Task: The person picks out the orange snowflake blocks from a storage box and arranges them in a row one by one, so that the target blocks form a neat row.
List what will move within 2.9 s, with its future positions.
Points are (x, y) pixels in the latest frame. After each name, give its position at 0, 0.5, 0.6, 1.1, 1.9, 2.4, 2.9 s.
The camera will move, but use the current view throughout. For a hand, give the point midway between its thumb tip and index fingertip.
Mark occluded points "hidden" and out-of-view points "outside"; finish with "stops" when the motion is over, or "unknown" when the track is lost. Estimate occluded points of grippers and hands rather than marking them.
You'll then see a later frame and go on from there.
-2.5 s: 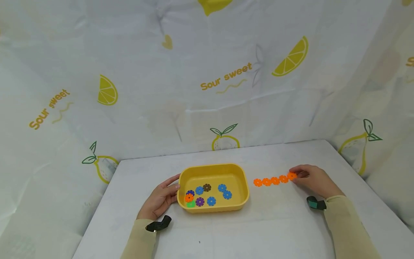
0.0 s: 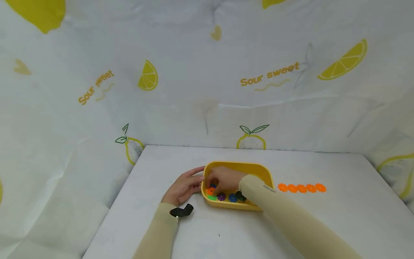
orange snowflake block: (211, 191) (211, 187) (213, 185) (234, 176) (302, 173) (323, 179) (331, 184)
right hand: (213, 193) (215, 189) (216, 188) (238, 180) (308, 175) (331, 182) (339, 187)

